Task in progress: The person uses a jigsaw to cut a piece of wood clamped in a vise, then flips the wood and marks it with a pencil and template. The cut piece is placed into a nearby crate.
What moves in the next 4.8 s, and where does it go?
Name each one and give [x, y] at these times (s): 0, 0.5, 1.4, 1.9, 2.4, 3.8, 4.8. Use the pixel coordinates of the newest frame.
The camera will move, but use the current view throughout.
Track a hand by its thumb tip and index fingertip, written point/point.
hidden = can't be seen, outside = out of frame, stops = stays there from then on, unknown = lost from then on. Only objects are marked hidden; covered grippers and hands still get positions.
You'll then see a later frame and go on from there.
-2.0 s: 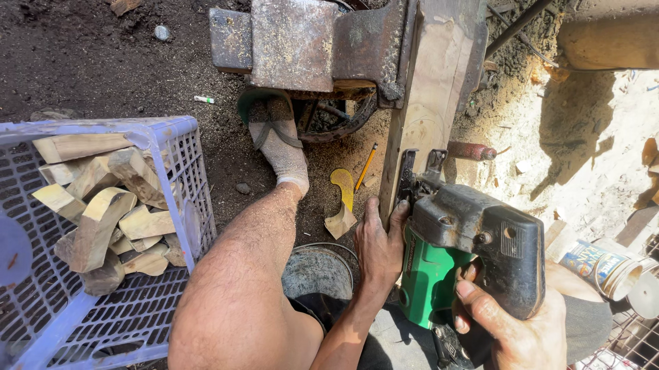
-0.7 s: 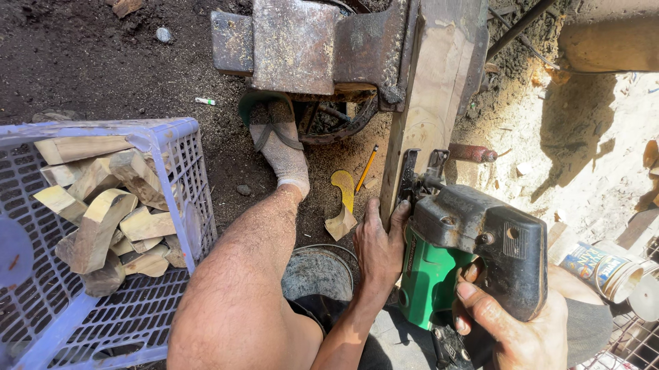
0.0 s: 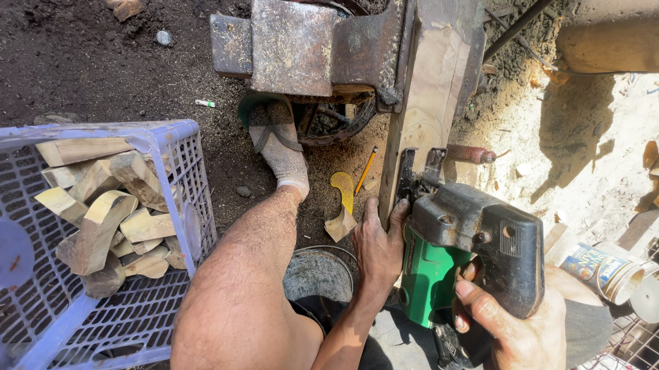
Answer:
green and black jigsaw: [465, 244] [466, 242] [469, 241] [466, 241] [468, 240] [471, 229] [477, 223]
left hand: [404, 202]/[387, 206] [406, 201]/[386, 205] [406, 201]/[384, 202] [406, 203]/[384, 197] [405, 202]/[385, 196] [413, 202]/[382, 191] [413, 205]/[383, 197]
right hand: [467, 291]/[470, 274] [469, 291]/[472, 274] [473, 292]/[475, 274] [472, 286]/[473, 271] [475, 283]/[479, 267] [488, 282]/[495, 265] [500, 278]/[497, 259]

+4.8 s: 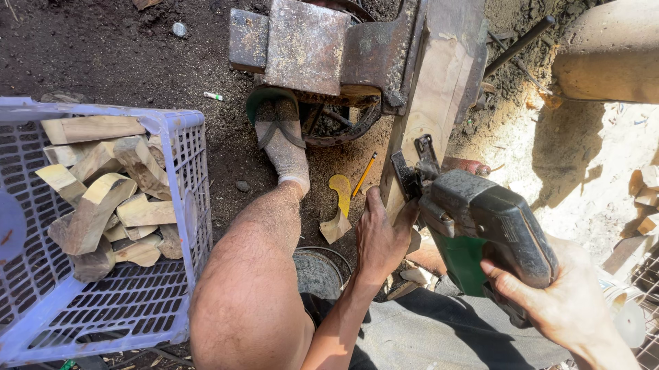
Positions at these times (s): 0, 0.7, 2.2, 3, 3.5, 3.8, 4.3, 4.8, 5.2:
green and black jigsaw: [476, 224] [479, 219] [480, 207] [482, 203] [482, 202] [483, 201] [481, 198] [479, 193] [473, 195]
left hand: [415, 203]/[386, 194] [427, 213]/[384, 192] [426, 216]/[384, 189] [426, 216]/[381, 190] [422, 209]/[382, 192] [413, 200]/[384, 194] [411, 199]/[385, 196] [408, 199]/[384, 195] [408, 192]/[383, 192]
right hand: [495, 277]/[492, 260] [503, 278]/[503, 259] [521, 271]/[511, 231] [526, 265]/[512, 230] [528, 263]/[510, 222] [523, 261]/[510, 228] [522, 256]/[515, 225] [533, 257]/[523, 224] [527, 255]/[516, 218]

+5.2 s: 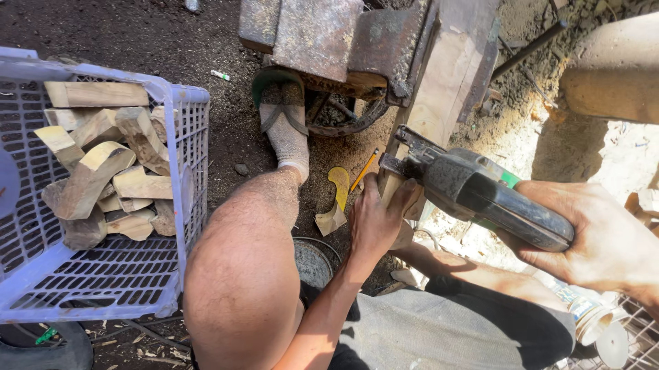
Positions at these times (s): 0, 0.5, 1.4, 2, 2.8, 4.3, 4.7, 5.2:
right hand: [525, 255]/[517, 218] [527, 256]/[524, 226] [530, 256]/[518, 213] [524, 258]/[515, 227] [517, 259]/[504, 209] [498, 255]/[499, 235] [494, 255]/[493, 236] [493, 253]/[488, 230]

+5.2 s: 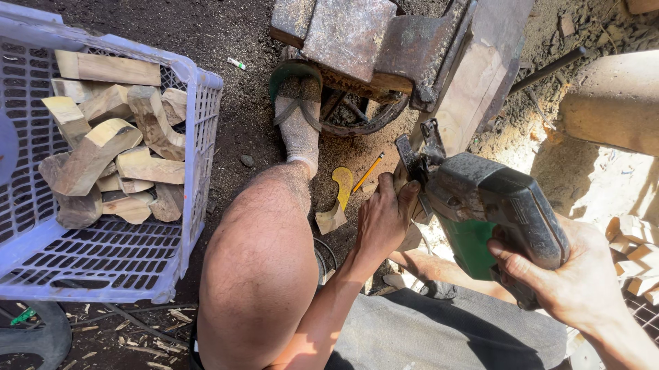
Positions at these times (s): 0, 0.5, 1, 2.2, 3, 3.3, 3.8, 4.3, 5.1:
green and black jigsaw: [482, 206] [483, 205] [481, 205] [484, 176] [521, 218] [511, 212] [525, 202] [515, 188] [608, 305]
curved wood piece: [407, 216] [407, 217] [407, 219] [389, 216] [370, 255] [374, 264] [348, 330] outside [458, 232]
left hand: [412, 185]/[399, 191] [420, 190]/[401, 190] [415, 186]/[400, 190] [371, 184]/[368, 183] [333, 222]/[388, 219] [380, 262]/[381, 226] [305, 308]/[352, 240] outside/[283, 288] [432, 247]/[451, 217]
right hand: [502, 260]/[498, 236] [499, 257]/[499, 235] [503, 257]/[499, 235] [508, 234]/[511, 208] [544, 261]/[541, 216] [530, 245]/[526, 213] [545, 233]/[544, 204] [542, 217]/[536, 183] [611, 338]/[615, 311]

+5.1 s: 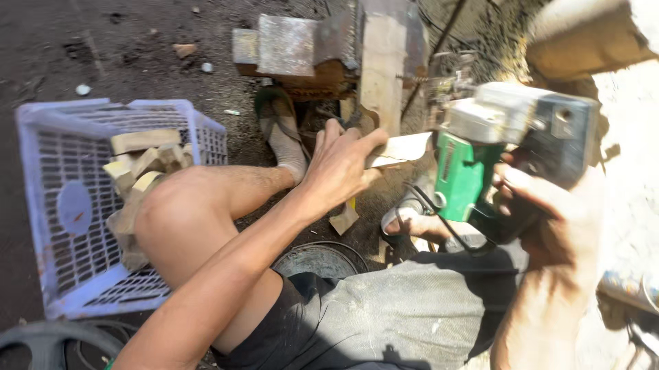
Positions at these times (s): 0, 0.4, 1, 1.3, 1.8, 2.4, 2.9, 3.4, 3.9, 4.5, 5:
green and black jigsaw: [505, 149] [524, 219] [476, 198] [475, 205] [468, 210] [473, 214] [470, 217] [471, 218] [478, 215] [492, 217] [486, 211]
curved wood piece: [386, 152] [397, 146] [402, 152] [399, 151] [398, 152] [398, 161] stops
left hand: [376, 176]/[380, 145] [400, 162]/[384, 145] [398, 151]/[381, 145] [398, 150]/[382, 146] [395, 152]/[376, 151] [399, 161]/[380, 162] [394, 162]/[376, 161] [396, 160]/[379, 161] [397, 166]/[378, 162] [372, 170]/[377, 156] [374, 167]/[374, 155]
right hand: [516, 173]/[518, 154] [528, 253]/[531, 234] [474, 231]/[479, 224] [477, 240]/[482, 229] [474, 246]/[481, 230] [477, 243]/[480, 233] [474, 248]/[479, 237] [476, 255]/[484, 236] [484, 247]/[484, 230] [501, 252]/[500, 240] [494, 248]/[494, 231]

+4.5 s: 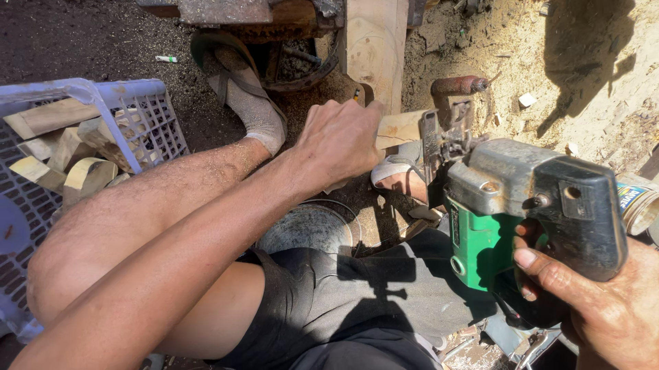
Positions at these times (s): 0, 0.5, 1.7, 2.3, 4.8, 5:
green and black jigsaw: [520, 208] [515, 206] [502, 216] [501, 211] [459, 210] [447, 226]
curved wood piece: [391, 131] [396, 129] [395, 138] [391, 136] outside outside
left hand: [363, 144]/[369, 121] [365, 142]/[365, 124] [399, 156]/[364, 135] [365, 152]/[358, 129] outside [36, 255]/[19, 243]
right hand: [530, 259]/[528, 236] [523, 260]/[523, 231] [516, 269]/[516, 243] [517, 263]/[520, 241] [470, 208]/[471, 198] [463, 230]/[473, 201]

